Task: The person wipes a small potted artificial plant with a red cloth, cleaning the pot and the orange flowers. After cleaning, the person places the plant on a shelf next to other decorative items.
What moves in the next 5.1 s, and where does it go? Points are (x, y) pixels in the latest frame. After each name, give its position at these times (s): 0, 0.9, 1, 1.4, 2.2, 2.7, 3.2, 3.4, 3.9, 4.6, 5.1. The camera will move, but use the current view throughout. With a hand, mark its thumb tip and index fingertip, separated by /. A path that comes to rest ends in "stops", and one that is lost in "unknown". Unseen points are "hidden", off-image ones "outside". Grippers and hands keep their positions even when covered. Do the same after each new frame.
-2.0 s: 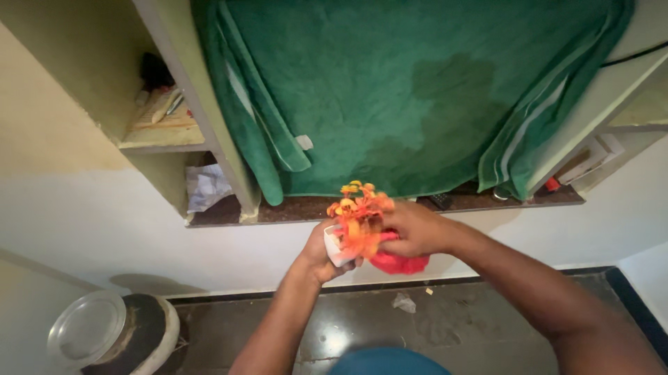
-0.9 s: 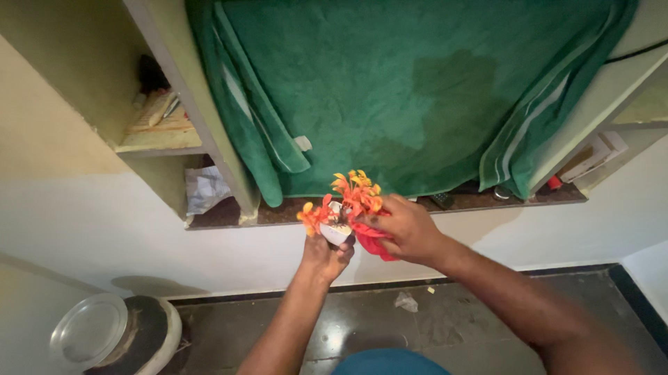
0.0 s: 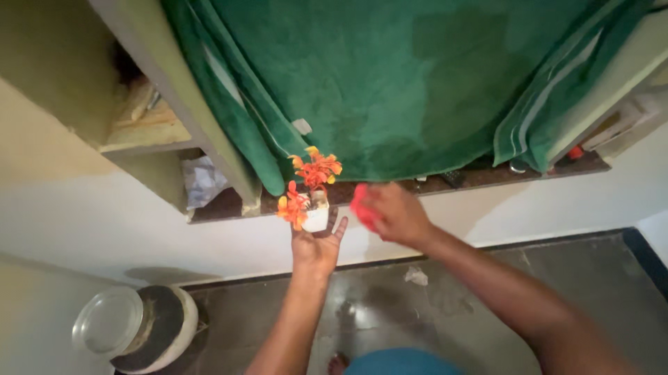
small white pot with orange artificial flowers: (312, 195) (325, 189) (321, 196) (326, 200) (324, 197) (335, 200) (332, 197) (331, 182) (332, 200) (312, 226) (306, 229)
red cloth: (363, 207) (330, 217) (341, 214) (339, 224) (350, 236) (342, 189) (336, 200) (318, 213) (334, 173) (320, 182) (323, 180)
left hand: (294, 204)/(312, 192) (325, 187)/(323, 177) (312, 197)/(320, 185) (318, 196)/(324, 183) (339, 202)/(327, 187) (322, 200)/(339, 190) (321, 195)/(335, 196) (320, 194)/(332, 194) (321, 202)/(331, 209) (309, 228)/(318, 218) (299, 232)/(309, 223)
right hand: (367, 217)/(357, 204) (341, 233)/(337, 220) (353, 231)/(349, 218) (359, 233)/(350, 217) (345, 205)/(333, 195) (362, 178)/(356, 159) (370, 198)/(351, 178) (360, 218)/(336, 206) (366, 187)/(347, 174) (343, 194)/(332, 176) (333, 196)/(327, 175)

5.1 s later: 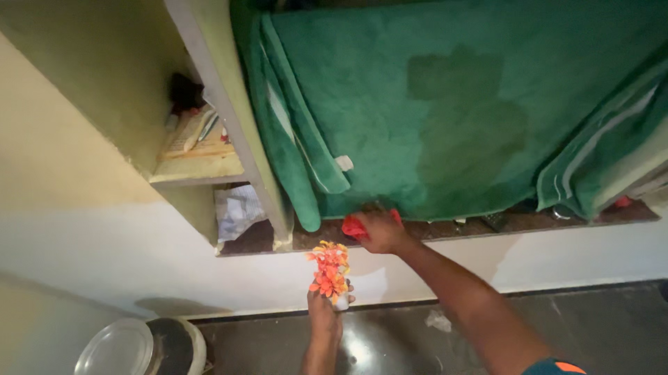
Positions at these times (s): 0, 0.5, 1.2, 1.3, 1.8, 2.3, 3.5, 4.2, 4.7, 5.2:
small white pot with orange artificial flowers: (331, 274) (333, 269) (385, 250) (387, 246) (383, 230) (358, 219) (355, 224) (359, 224) (431, 222) (622, 199)
red cloth: (357, 225) (356, 220) (391, 217) (391, 217) (391, 217) (399, 198) (392, 208) stops
left hand: (324, 278)/(333, 268) (325, 273)/(335, 263) (369, 255)/(377, 238) (365, 255)/(376, 239) (383, 251)/(377, 225) (362, 231)/(351, 212) (352, 242)/(339, 218) (357, 250)/(345, 218) (424, 251)/(419, 214) (590, 231)/(605, 187)
right hand: (359, 239)/(353, 216) (368, 230)/(363, 203) (386, 280)/(390, 249) (389, 275)/(394, 245) (391, 248)/(385, 227) (389, 230)/(383, 213) (368, 238)/(368, 221) (367, 246)/(362, 224) (439, 249)/(436, 220) (633, 237)/(633, 196)

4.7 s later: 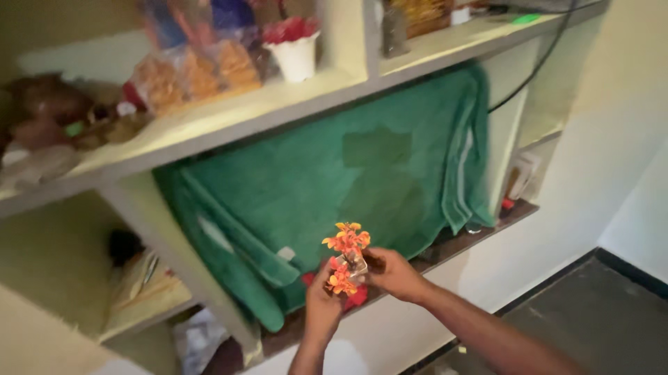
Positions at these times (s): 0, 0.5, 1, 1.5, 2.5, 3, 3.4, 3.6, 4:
small white pot with orange artificial flowers: (348, 260) (450, 202) (578, 108) outside outside outside outside outside outside
left hand: (350, 285)/(338, 258) (445, 228)/(440, 197) (579, 135)/(577, 124) (652, 30)/(648, 11) outside outside outside outside outside
right hand: (358, 278)/(350, 258) (464, 223)/(456, 198) (598, 135)/(586, 113) (665, 29)/(664, 8) outside outside outside outside outside

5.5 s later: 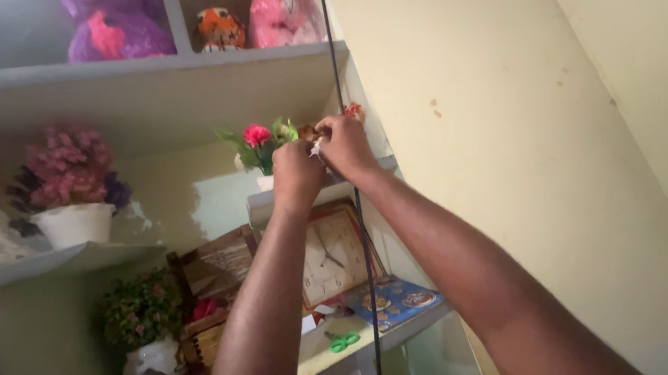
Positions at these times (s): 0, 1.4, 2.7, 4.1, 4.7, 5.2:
small brown and white toy dog: (314, 144) (317, 146) (316, 143) (288, 150) stops
left hand: (312, 155)/(315, 147) (310, 160)/(306, 154) (307, 156)/(305, 147) (229, 137)/(227, 132) (269, 182)/(261, 181) (266, 185)/(260, 182)
right hand: (323, 136)/(318, 130) (338, 153)/(330, 140) (319, 148)/(319, 130) (301, 154)/(303, 149) (285, 175)/(285, 174) (283, 178)/(283, 177)

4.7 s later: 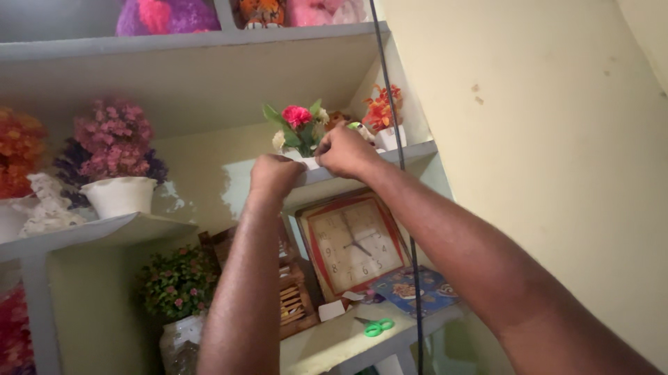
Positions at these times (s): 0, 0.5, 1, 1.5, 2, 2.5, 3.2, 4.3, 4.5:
small white pot with orange artificial flowers: (386, 119) (386, 119) (386, 119) (385, 113) (388, 110) (388, 107) (387, 108) (384, 97) (384, 97)
left hand: (303, 167)/(294, 166) (299, 170)/(293, 168) (286, 148)/(280, 152) (366, 144)/(372, 136) (377, 149)/(380, 144) (386, 138)/(383, 137) (381, 141)/(376, 144) (347, 130)/(348, 128) (346, 130)/(347, 128)
right hand: (319, 160)/(319, 160) (317, 163)/(317, 162) (340, 123)/(342, 119) (405, 126)/(407, 122) (393, 132)/(405, 120) (398, 126)/(395, 120) (403, 127)/(399, 117) (363, 136)/(366, 134) (362, 133)/(366, 131)

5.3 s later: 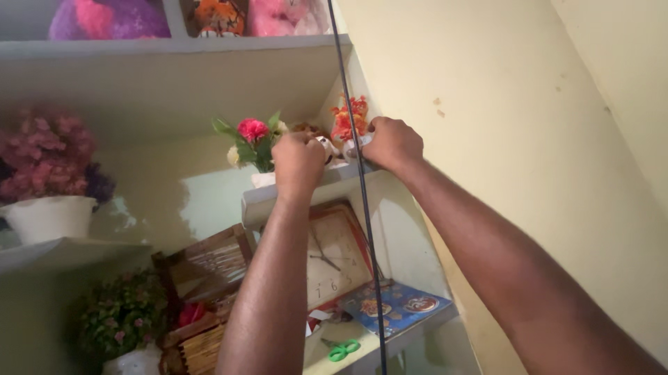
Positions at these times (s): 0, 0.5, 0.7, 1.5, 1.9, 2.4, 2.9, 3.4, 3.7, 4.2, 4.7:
small white pot with orange artificial flowers: (353, 127) (353, 124) (343, 140) stops
small brown and white toy dog: (323, 144) (321, 142) (302, 150) stops
small white pot with pink-red rose and green leaves: (257, 150) (257, 150) (257, 150) (252, 157) (251, 159) (252, 159) (252, 158) (253, 159) (254, 158) (253, 162) (248, 166)
left hand: (312, 139)/(316, 136) (313, 140)/(317, 137) (297, 137)/(301, 131) (259, 191)/(246, 185) (253, 187)/(246, 182) (248, 186)/(250, 182) (249, 189)/(251, 186) (247, 187)/(247, 185) (248, 189)/(246, 187) (250, 195)/(247, 188) (204, 185)/(213, 184)
right hand: (361, 150)/(372, 130) (360, 153)/(375, 128) (358, 129)/(368, 114) (278, 181)/(273, 177) (281, 183)/(272, 180) (281, 186)/(273, 180) (280, 184)/(272, 180) (279, 184)/(274, 181) (277, 185)/(271, 183) (282, 187)/(269, 182) (279, 194)/(264, 186)

